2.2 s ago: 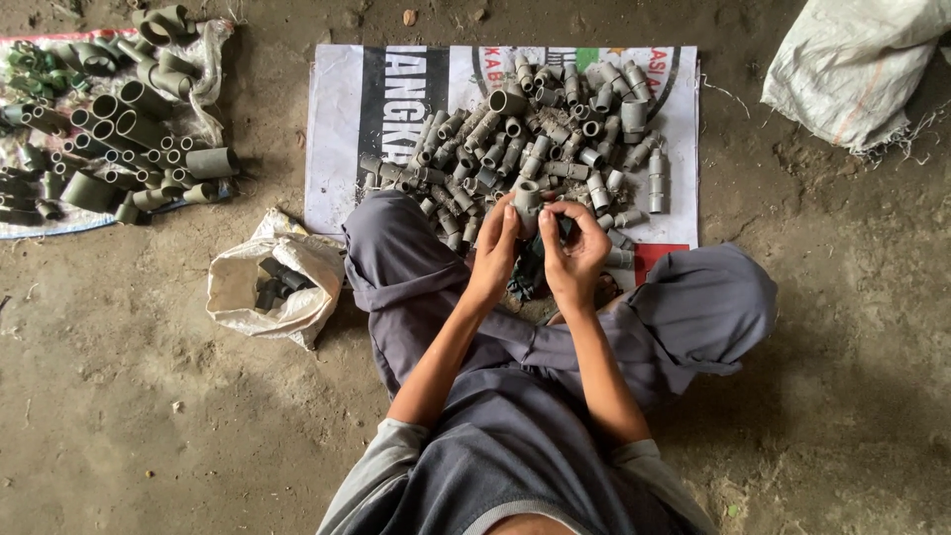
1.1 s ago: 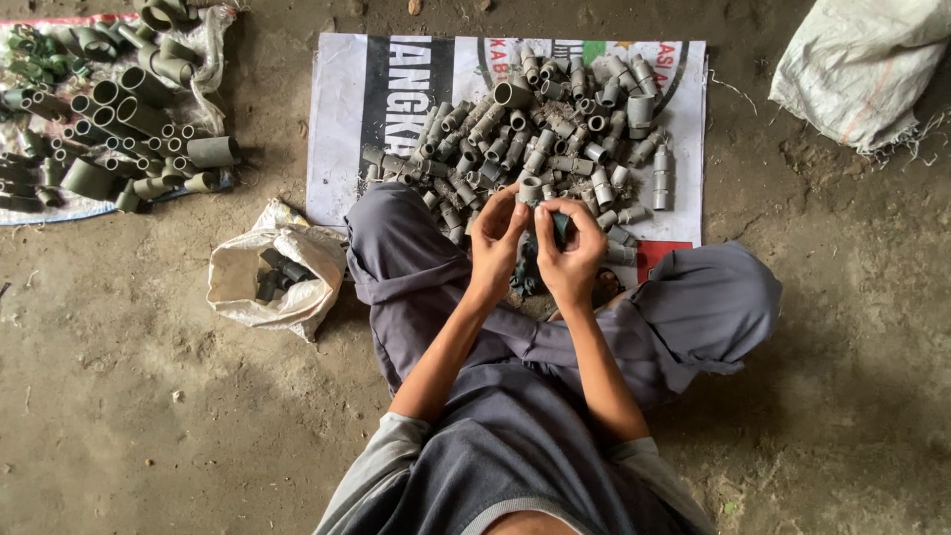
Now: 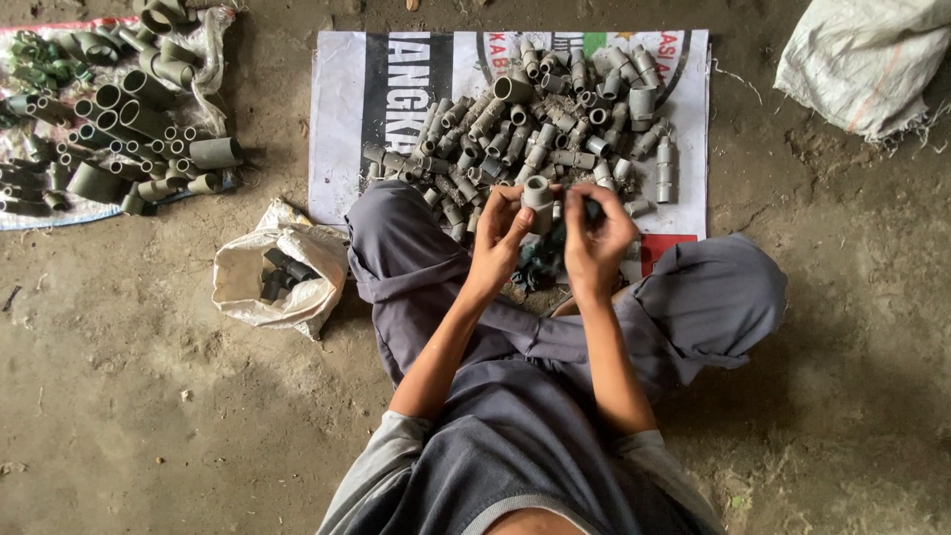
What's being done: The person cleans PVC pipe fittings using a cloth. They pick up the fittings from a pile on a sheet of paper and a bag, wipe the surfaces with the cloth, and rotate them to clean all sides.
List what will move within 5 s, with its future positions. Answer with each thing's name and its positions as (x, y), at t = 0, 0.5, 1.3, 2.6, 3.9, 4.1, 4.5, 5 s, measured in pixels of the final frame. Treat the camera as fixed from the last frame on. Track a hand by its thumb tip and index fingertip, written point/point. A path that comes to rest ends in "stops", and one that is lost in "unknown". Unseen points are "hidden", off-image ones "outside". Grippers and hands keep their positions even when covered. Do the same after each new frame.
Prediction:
gray threaded PVC fitting: (536, 201) (532, 202) (540, 209) (540, 213) (539, 213) (541, 211) (531, 226) (531, 222)
left hand: (533, 208)/(534, 194) (540, 216)/(523, 185) (556, 227)/(531, 192) (546, 232)/(537, 194) (530, 215)/(537, 208) (547, 228)/(537, 202) (524, 222)/(535, 198) (536, 239)/(531, 205)
right hand: (569, 199)/(570, 191) (558, 197)/(555, 193) (563, 213)/(560, 204) (562, 224)/(555, 215) (550, 230)/(547, 222) (557, 227)/(558, 218) (548, 232)/(546, 225) (557, 231)/(553, 226)

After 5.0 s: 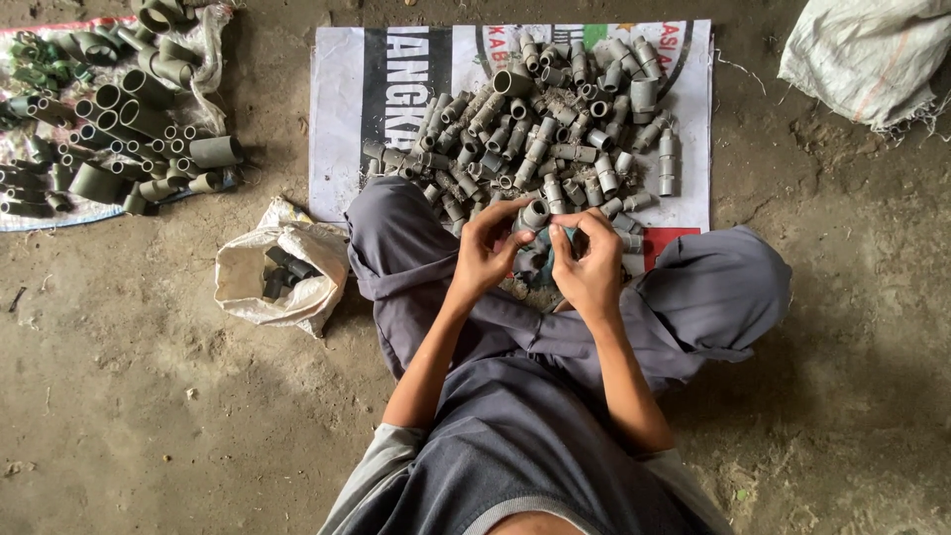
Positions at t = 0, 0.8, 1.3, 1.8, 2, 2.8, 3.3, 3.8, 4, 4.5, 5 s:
gray threaded PVC fitting: (530, 217) (532, 212) (519, 196) (530, 212) (532, 212) (535, 207) stops
left hand: (536, 234)/(530, 200) (531, 219)/(531, 191) (501, 200)/(525, 175) (516, 210)/(529, 176) (516, 206)/(529, 173) (520, 208)/(530, 185) (523, 215)/(529, 187) (522, 210)/(525, 176) (528, 207)/(533, 173) (527, 216)/(541, 186) (536, 219)/(547, 222)
right hand: (557, 225)/(553, 220) (558, 220)/(549, 217) (550, 236)/(559, 226) (535, 245)/(553, 234) (542, 241)/(538, 234) (552, 231)/(561, 226) (554, 235)/(565, 229) (559, 239)/(558, 227) (559, 242)/(549, 223) (541, 253)/(534, 254) (537, 254)/(529, 261)

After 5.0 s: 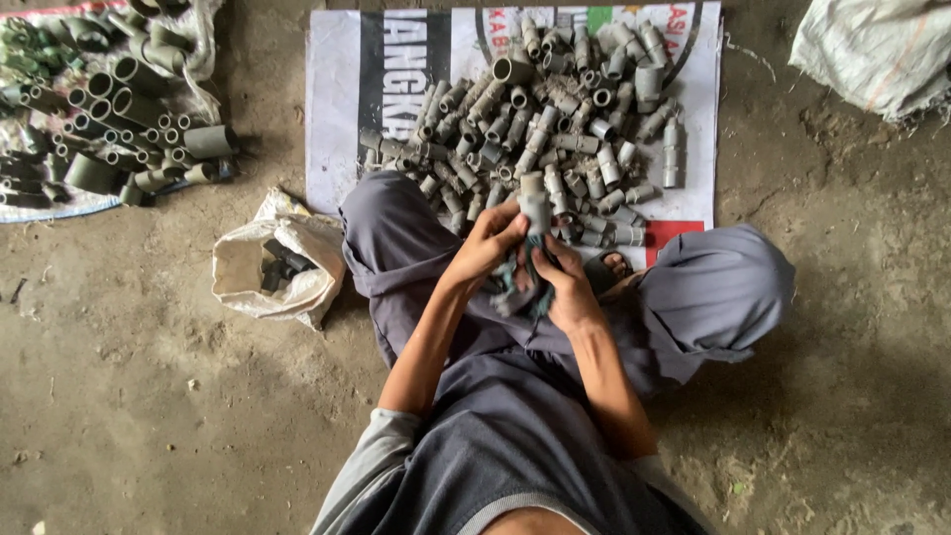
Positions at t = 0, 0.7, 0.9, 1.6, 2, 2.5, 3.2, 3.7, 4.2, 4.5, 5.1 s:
gray threaded PVC fitting: (533, 204) (531, 207) (530, 200) (527, 201) (547, 203) (533, 221) (543, 212) (538, 213) (511, 186) (517, 204) (534, 201)
green and gray cloth: (523, 282) (526, 293) (526, 282) (526, 274) (531, 276) (519, 294) (530, 286) (529, 293) (532, 280) (558, 271) (562, 242)
left hand: (532, 218)/(544, 222) (540, 228)/(554, 216) (528, 209)/(535, 183) (533, 213)/(537, 190) (531, 209)/(548, 197) (531, 263)/(547, 246) (545, 230)/(547, 227) (528, 222)/(543, 211) (508, 183)/(528, 182) (512, 207)/(525, 185) (528, 220)/(545, 209)
right hand: (533, 254)/(525, 261) (539, 251)/(533, 244) (536, 237)/(532, 243) (526, 249)/(517, 250) (540, 252)/(538, 250) (540, 266)/(526, 257) (538, 259)/(529, 251) (542, 261)/(533, 262) (547, 262)/(537, 271) (601, 251)/(573, 232) (558, 225)/(566, 210)

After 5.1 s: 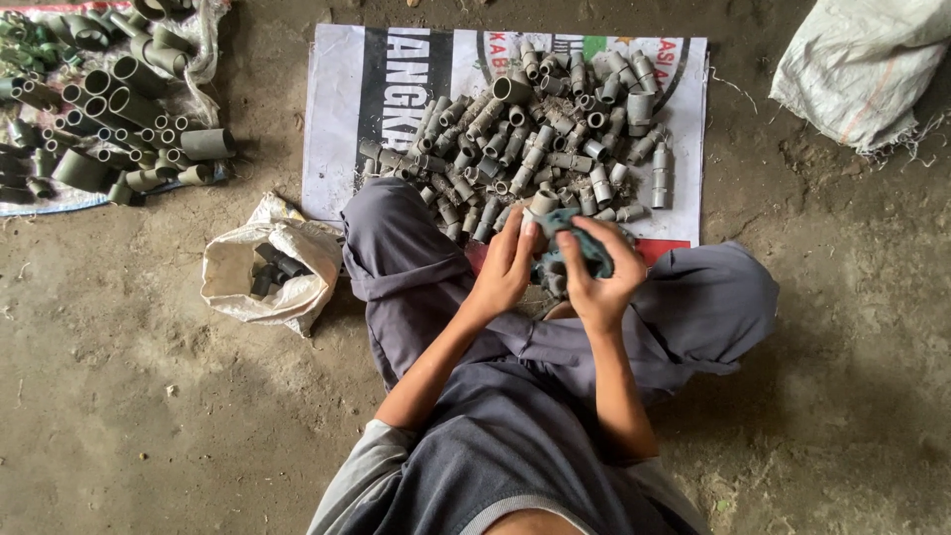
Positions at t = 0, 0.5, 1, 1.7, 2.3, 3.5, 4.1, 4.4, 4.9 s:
gray threaded PVC fitting: (538, 211) hidden hidden hidden hidden (518, 236) (524, 264) (522, 224) (533, 235)
green and gray cloth: (566, 250) (544, 239) (534, 239) (536, 251) (582, 246) (624, 216) (604, 231) (550, 246) (554, 278)
left hand: (532, 229)/(547, 220) (533, 209)/(541, 223) (518, 198)/(524, 214) (480, 163)/(487, 174) (535, 197)/(541, 212) (537, 261)/(537, 232) (549, 295)/(549, 273) (543, 237)/(547, 227) (554, 252)/(556, 223)
right hand: (562, 233)/(570, 220) (563, 248)/(557, 202) (564, 271)/(573, 265) (571, 338)/(576, 281) (597, 249)/(609, 250) (601, 210)/(644, 214) (577, 204)/(627, 225) (620, 222)/(628, 234) (570, 226)/(574, 238)

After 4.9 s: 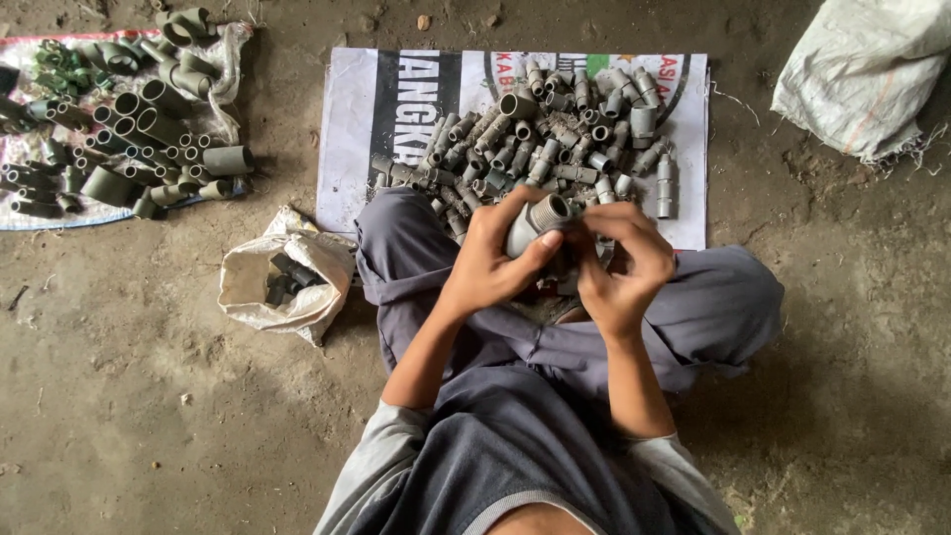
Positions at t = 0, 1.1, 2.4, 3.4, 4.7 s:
gray threaded PVC fitting: (538, 223) (554, 204) (541, 145) (530, 137) (523, 154)
green and gray cloth: (559, 265) (540, 256) (534, 193) (531, 191) (525, 203)
left hand: (558, 238)/(560, 212) (578, 210)/(557, 197) (551, 131)/(545, 141) (533, 142)/(530, 135) (541, 162)/(532, 155)
right hand: (573, 216)/(577, 226) (557, 214)/(561, 201) (552, 154)/(575, 124) (579, 140)/(587, 117) (542, 156)/(547, 163)

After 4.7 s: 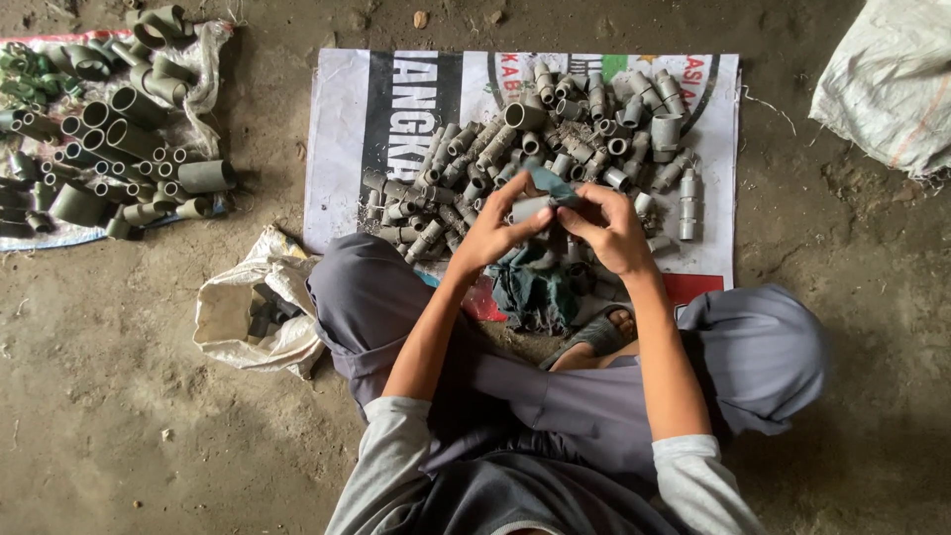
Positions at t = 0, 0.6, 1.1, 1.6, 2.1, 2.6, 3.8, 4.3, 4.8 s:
green and gray cloth: (535, 267) (537, 276) (539, 276) (532, 286) (527, 281) (517, 280) (532, 290) (534, 281) (536, 273)
left hand: (555, 222)/(544, 209) (534, 203)/(551, 197) (540, 207)/(547, 211) (548, 221)/(539, 229) (542, 203)/(532, 207) (518, 207)/(553, 194) (555, 218)/(577, 207) (550, 202)/(557, 175) (526, 194)/(546, 173)
right hand: (557, 210)/(562, 216) (556, 213)/(560, 241) (545, 229)/(552, 256) (533, 252)/(540, 277) (527, 246)/(529, 237) (540, 226)/(529, 250) (534, 232)/(549, 252) (527, 219)/(546, 220) (545, 226)/(567, 223)

